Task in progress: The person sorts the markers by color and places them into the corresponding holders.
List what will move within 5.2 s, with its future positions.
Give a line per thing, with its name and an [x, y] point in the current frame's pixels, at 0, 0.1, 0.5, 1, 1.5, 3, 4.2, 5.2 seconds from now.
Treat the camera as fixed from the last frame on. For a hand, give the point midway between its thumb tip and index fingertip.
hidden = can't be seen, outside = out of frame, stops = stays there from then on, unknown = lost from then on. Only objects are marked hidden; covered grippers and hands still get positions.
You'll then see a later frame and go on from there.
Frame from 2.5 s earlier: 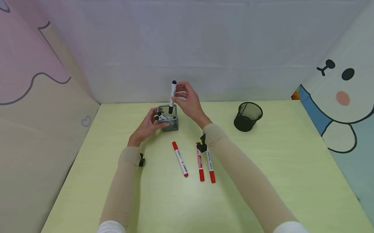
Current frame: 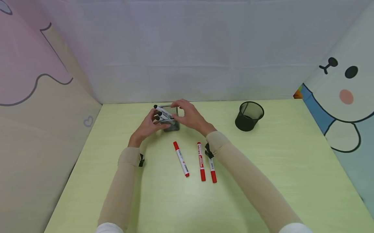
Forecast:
left hand: [164, 118] [164, 118] [162, 118] [160, 121] [158, 127] [179, 150] [181, 164] [182, 167]
right hand: [171, 112] [172, 112] [176, 113] [185, 115] [193, 119] [227, 132] [254, 128] [255, 119]

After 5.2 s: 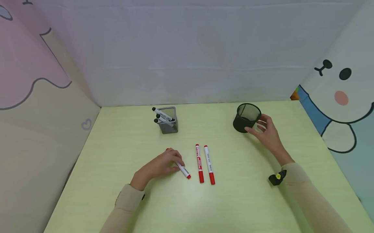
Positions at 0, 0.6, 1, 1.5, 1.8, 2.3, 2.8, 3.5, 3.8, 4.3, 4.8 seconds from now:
white marker with red cap: [179, 164] [179, 167] [180, 167] [181, 163] [182, 162] [185, 157] [190, 151] [194, 142] [196, 140] [203, 133] [209, 128]
left hand: [180, 169] [179, 171] [180, 170] [181, 166] [182, 164] [186, 159] [190, 153] [194, 142] [197, 139] [203, 132] [209, 127]

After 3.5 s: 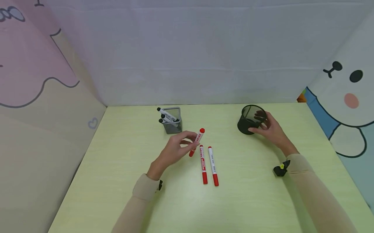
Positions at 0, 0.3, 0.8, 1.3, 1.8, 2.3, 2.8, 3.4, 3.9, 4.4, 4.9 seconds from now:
white marker with red cap: [197, 142] [199, 140] [206, 133] [212, 129] [218, 122] [224, 114] [231, 109] [241, 104] [251, 106] [252, 112] [256, 119]
left hand: [197, 142] [200, 140] [206, 133] [212, 128] [218, 120] [225, 112] [233, 107] [244, 103] [255, 105] [257, 111] [260, 120]

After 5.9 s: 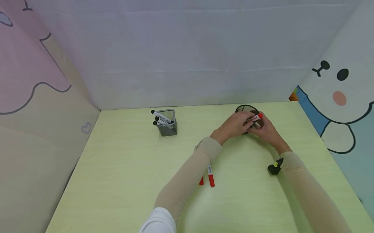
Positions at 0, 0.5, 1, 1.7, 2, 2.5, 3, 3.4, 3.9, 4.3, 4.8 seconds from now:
white marker with red cap and red label: [201, 179] [201, 179] [201, 179] [201, 179] [201, 179] [201, 179] [201, 179] [201, 179] [201, 179] [201, 179] [198, 167]
left hand: [253, 120] [252, 118] [248, 119] [236, 125] [233, 127] [223, 134] [213, 138] [206, 142] [197, 150] [197, 154] [197, 155]

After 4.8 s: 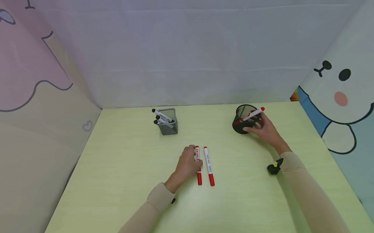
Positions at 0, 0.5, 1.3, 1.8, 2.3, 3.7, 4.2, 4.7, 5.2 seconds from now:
white marker with red cap and red label: [198, 165] [198, 162] [201, 151] [205, 144] [209, 137] [222, 114] [228, 107] [236, 102] [245, 100]
left hand: [198, 154] [197, 151] [200, 141] [203, 134] [207, 127] [221, 106] [228, 101] [237, 97] [247, 95]

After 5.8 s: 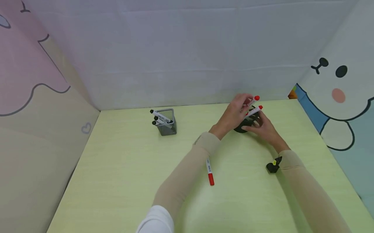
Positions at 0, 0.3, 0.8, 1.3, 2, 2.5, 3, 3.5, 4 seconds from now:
white marker with red cap and red label: [247, 108] [247, 112] stops
left hand: [251, 102] [250, 108] [252, 113] [252, 117] [249, 114] [247, 114] [241, 115] [232, 118] [225, 123]

